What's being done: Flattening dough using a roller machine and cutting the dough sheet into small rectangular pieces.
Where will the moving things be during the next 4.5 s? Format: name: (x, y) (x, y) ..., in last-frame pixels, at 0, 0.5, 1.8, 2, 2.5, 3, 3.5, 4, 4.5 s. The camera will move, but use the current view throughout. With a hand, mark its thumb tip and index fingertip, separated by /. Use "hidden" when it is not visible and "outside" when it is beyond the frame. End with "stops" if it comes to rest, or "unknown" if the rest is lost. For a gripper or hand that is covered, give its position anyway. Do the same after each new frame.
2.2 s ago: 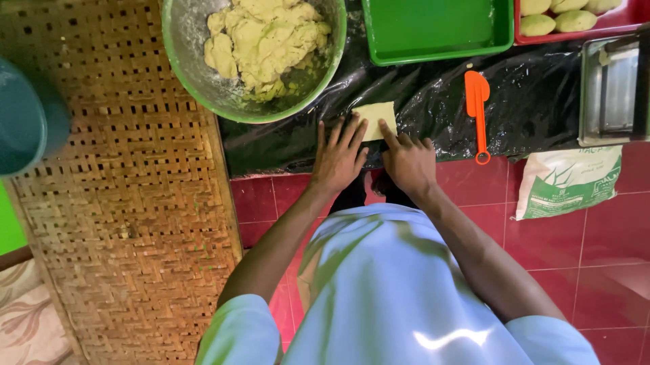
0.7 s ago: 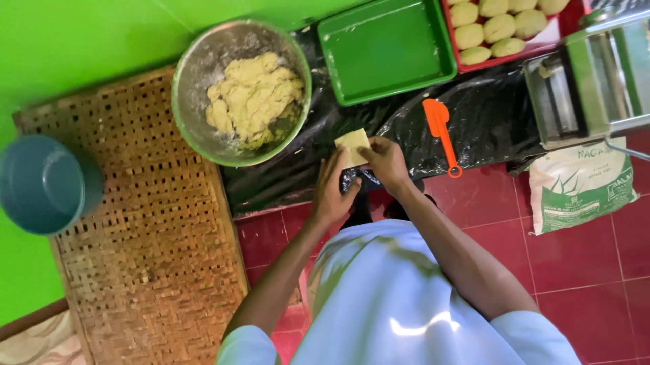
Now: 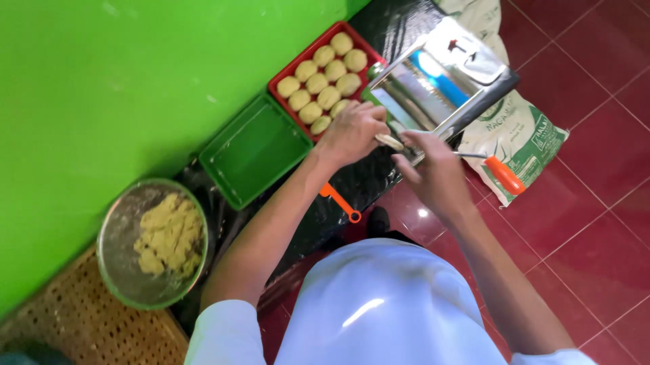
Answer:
pale yellow dough sheet: (389, 142) (409, 102) (413, 117) (411, 119) (409, 116) (406, 118) (402, 116) (398, 114) (392, 116)
roller machine crank with orange grip: (494, 164) (490, 161) (494, 160) (482, 167) (441, 192) (423, 219) (430, 218) (447, 210) (485, 183)
left hand: (381, 138)/(382, 137) (396, 92)/(411, 93) (400, 112)/(421, 113) (397, 112)/(420, 112) (401, 116)/(416, 109) (393, 111)/(406, 104) (386, 108)/(399, 100) (384, 110)/(393, 94) (371, 106)/(365, 81)
right hand: (395, 159)/(404, 135) (478, 165)/(492, 167) (496, 156)/(498, 162) (483, 164)/(486, 170) (436, 195)/(440, 199) (414, 222)/(420, 232) (419, 224)/(424, 234) (434, 215)/(438, 229) (474, 184)/(483, 184)

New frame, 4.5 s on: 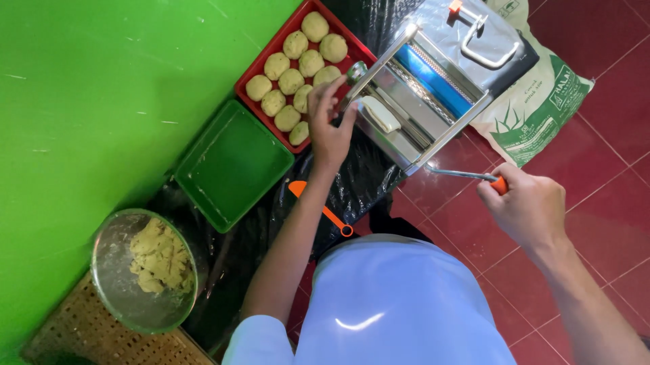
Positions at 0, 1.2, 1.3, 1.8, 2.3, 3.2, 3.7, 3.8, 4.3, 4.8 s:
pale yellow dough sheet: (380, 114) (378, 113) (379, 111) (362, 128) (358, 129) (358, 129) (356, 130) (356, 131) (353, 132) (352, 135)
roller machine crank with orange grip: (495, 181) (441, 180) (430, 190) (408, 216) (432, 205) (495, 135) (448, 158) (442, 172) (418, 206) (441, 201)
left hand: (355, 105)/(343, 78) (364, 125)/(365, 120) (359, 121)/(364, 116) (343, 122)/(353, 114) (338, 123)/(348, 117) (333, 128)/(345, 122) (328, 133)/(340, 127) (327, 134)/(340, 128) (322, 138)/(336, 132) (317, 143)/(330, 137)
right hand: (482, 183)/(492, 181) (433, 183)/(440, 187) (422, 195)/(431, 197) (401, 220)/(408, 227) (422, 214)/(432, 224) (497, 134)/(504, 137) (446, 162)/(454, 165) (436, 175)/(444, 179) (411, 212)/(423, 221) (433, 210)/(443, 222)

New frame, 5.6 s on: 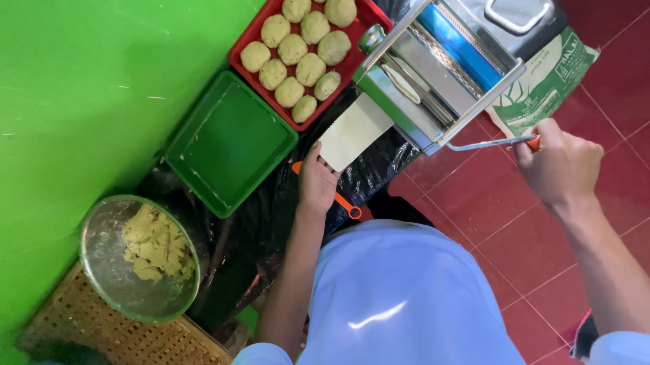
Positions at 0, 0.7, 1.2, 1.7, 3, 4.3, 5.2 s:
pale yellow dough sheet: (356, 131) (355, 125) (353, 126) (349, 125) (321, 144) (255, 247) (252, 251)
roller machine crank with orange grip: (529, 141) (456, 159) (435, 200) (474, 187) (477, 113) stops
left hand: (316, 144)/(330, 135) (311, 146)/(326, 137) (307, 149)/(321, 139) (302, 153)/(314, 143) (301, 170)/(302, 157) (259, 267)/(235, 264) (287, 264)/(255, 259)
right hand: (520, 136)/(537, 146) (448, 163)/(455, 167) (426, 206)/(433, 214) (463, 196)/(472, 206) (404, 166)/(389, 162) (276, 248)/(248, 237) (247, 282)/(233, 255)

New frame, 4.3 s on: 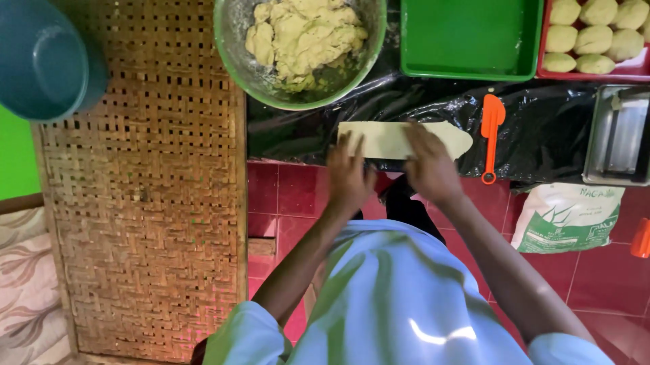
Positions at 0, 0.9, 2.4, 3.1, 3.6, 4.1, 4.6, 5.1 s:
left hand: (367, 159)/(356, 133) (375, 181)/(356, 148) (391, 187)/(384, 147) (391, 194)/(388, 153) (417, 192)/(411, 164) (415, 199)/(413, 158) (399, 200)/(405, 158) (438, 200)/(428, 161)
right hand: (410, 160)/(406, 125) (328, 158)/(338, 123) (386, 136)/(385, 106) (385, 144)/(382, 121) (395, 157)/(396, 125) (401, 153)/(398, 126) (405, 162)/(413, 125) (415, 159)/(424, 130)

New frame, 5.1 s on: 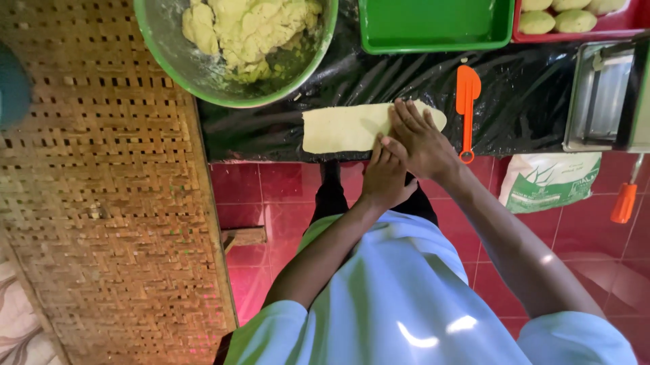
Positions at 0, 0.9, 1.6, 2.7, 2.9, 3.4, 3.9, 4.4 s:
orange plastic dough cutter: (468, 108) (468, 108) (468, 108) (468, 108) (468, 94) (468, 98) (306, 126) (318, 108)
left hand: (415, 181)/(401, 140) (415, 177)/(417, 133) (434, 175)/(424, 137) (431, 185)/(425, 143) (435, 181)/(445, 157) (310, 126)/(305, 105) (347, 168)/(324, 134) (346, 173)/(324, 138)
right hand: (386, 141)/(394, 108) (436, 119)/(431, 92) (412, 133)/(415, 102) (418, 137)/(415, 103) (449, 114)/(457, 91) (466, 112)/(476, 106) (311, 137)/(298, 102) (313, 119)/(307, 96)

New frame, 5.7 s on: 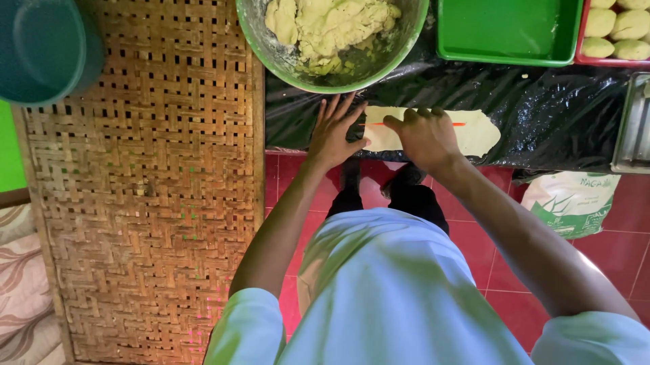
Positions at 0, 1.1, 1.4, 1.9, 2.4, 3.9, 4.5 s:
orange plastic dough cutter: (416, 124) (399, 126) (409, 128) (433, 130) (472, 137) (538, 146) (506, 136)
left hand: (369, 143)/(368, 104) (372, 139)/(370, 105) (369, 140)/(370, 104) (371, 141)/(371, 106) (372, 141)/(373, 106) (382, 139)/(382, 102) (471, 164)/(477, 125)
right hand: (404, 130)/(388, 120) (388, 135)/(380, 128) (402, 138)/(390, 128) (428, 143)/(414, 131) (464, 146)/(447, 132) (534, 151)/(538, 139) (505, 141)/(505, 131)

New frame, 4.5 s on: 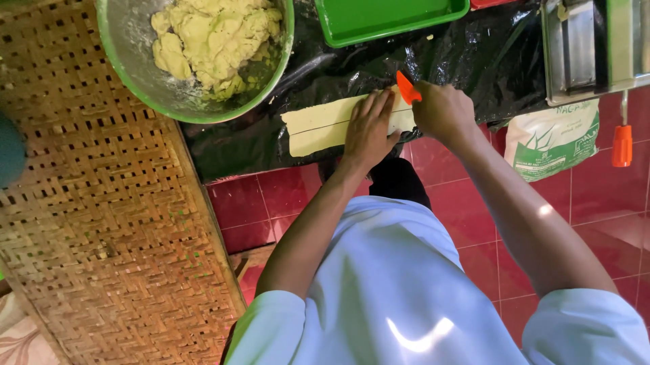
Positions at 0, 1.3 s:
orange plastic dough cutter: (415, 96) (413, 124)
right hand: (417, 101)/(416, 91) (413, 119)/(410, 122)

